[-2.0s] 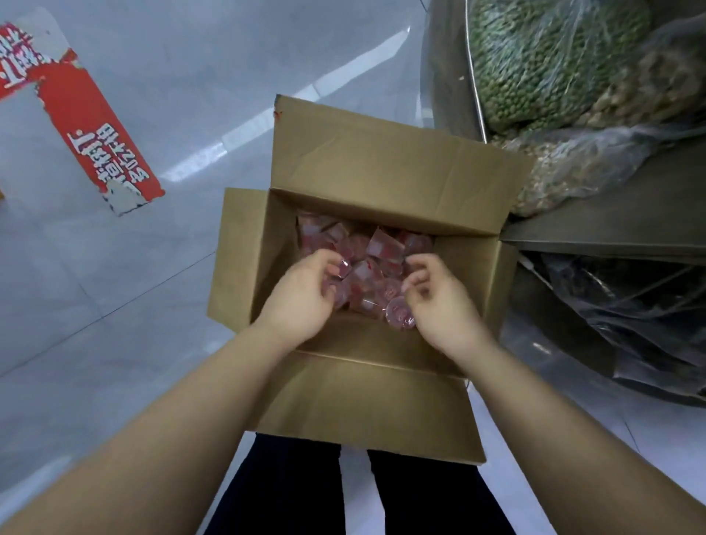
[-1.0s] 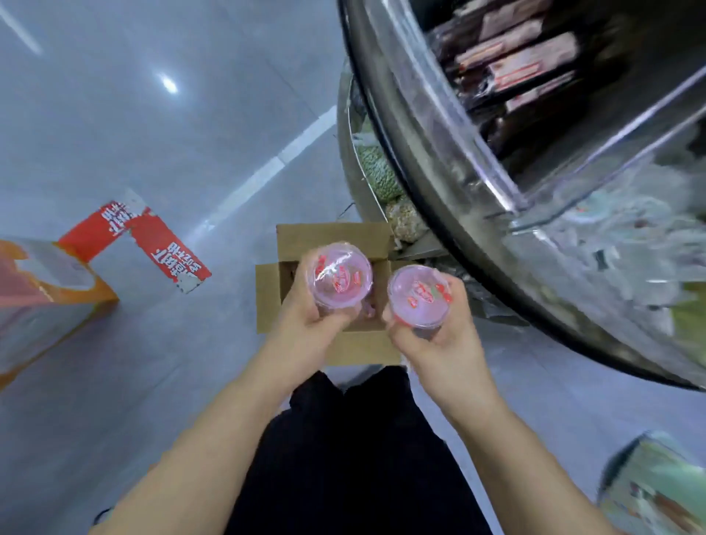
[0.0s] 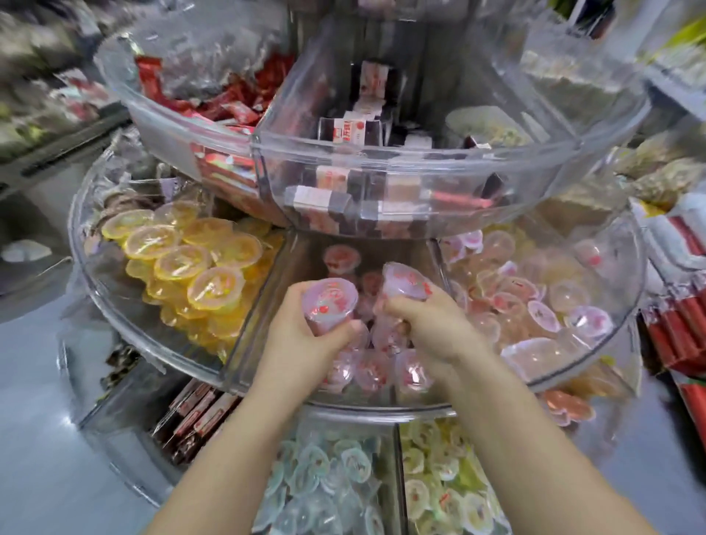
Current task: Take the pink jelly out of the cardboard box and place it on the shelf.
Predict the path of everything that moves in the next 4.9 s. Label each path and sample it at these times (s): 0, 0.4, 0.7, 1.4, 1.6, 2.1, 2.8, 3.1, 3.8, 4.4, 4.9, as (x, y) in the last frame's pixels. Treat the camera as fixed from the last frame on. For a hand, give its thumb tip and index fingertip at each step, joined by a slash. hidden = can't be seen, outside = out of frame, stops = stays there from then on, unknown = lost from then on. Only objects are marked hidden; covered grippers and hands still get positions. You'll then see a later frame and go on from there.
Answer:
pink jelly cup: (330, 303) (332, 291) (333, 285) (323, 284) (323, 282) (325, 282) hidden hidden hidden hidden hidden
pink jelly cup: (405, 285) (378, 262) (378, 258) (374, 255) (374, 256) (380, 261) hidden hidden hidden hidden hidden
left hand: (358, 325)/(337, 292) (341, 300)/(326, 283) (328, 298)/(319, 282) (326, 319)/(335, 280) (329, 315)/(330, 272) (330, 324)/(328, 283) outside outside outside outside outside
right hand: (375, 312)/(379, 286) (370, 273)/(380, 264) (371, 272)/(381, 267) (323, 303)/(332, 296) (354, 298)/(369, 286) (363, 274)/(380, 277) outside outside outside outside outside

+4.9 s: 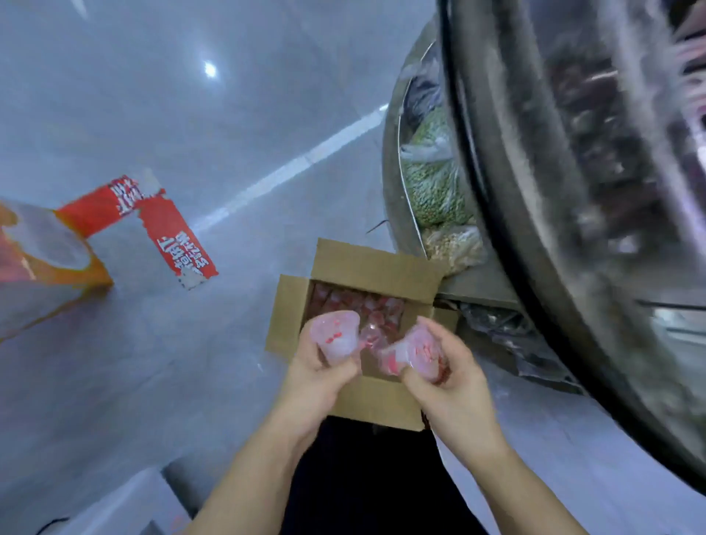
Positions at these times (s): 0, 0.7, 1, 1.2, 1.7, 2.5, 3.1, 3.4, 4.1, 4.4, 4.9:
pink jelly cup: hidden hidden hidden hidden hidden hidden hidden hidden hidden (349, 320) (315, 310)
pink jelly cup: hidden hidden hidden hidden hidden hidden hidden hidden hidden (383, 341) (389, 322)

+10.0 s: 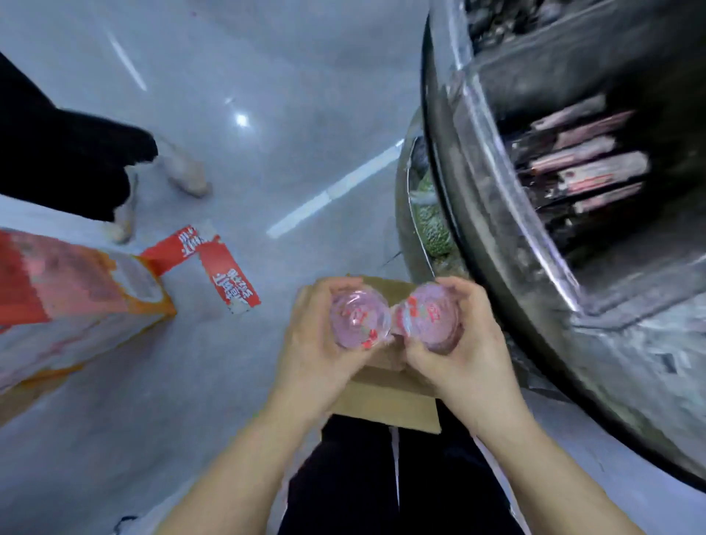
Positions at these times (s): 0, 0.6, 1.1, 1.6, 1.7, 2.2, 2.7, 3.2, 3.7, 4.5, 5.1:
pink jelly cup: (360, 318) hidden hidden outside outside outside outside hidden hidden hidden hidden
pink jelly cup: (428, 315) hidden outside outside outside outside outside stops

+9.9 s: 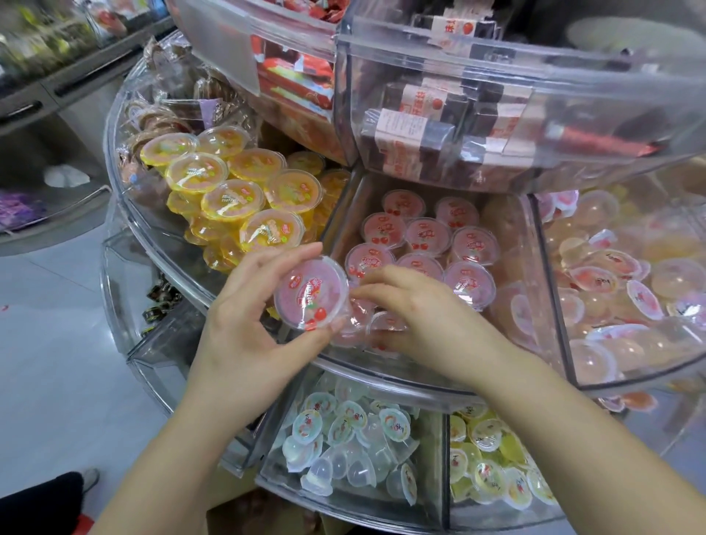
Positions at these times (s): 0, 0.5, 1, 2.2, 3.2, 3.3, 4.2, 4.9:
pink jelly cup: (311, 292) (406, 306) (399, 317) (398, 307) hidden hidden hidden hidden
pink jelly cup: (445, 332) (458, 323) (456, 324) (452, 322) hidden hidden hidden hidden
left hand: (343, 323)/(323, 243) (422, 343)/(421, 274) (386, 346)/(410, 303) (356, 345)/(372, 306) outside outside (266, 488)/(244, 490) outside/(163, 525)
right hand: (369, 337)/(348, 291) (437, 346)/(428, 278) (439, 364)/(439, 320) (442, 364)/(446, 318) outside outside (292, 475)/(285, 466) outside

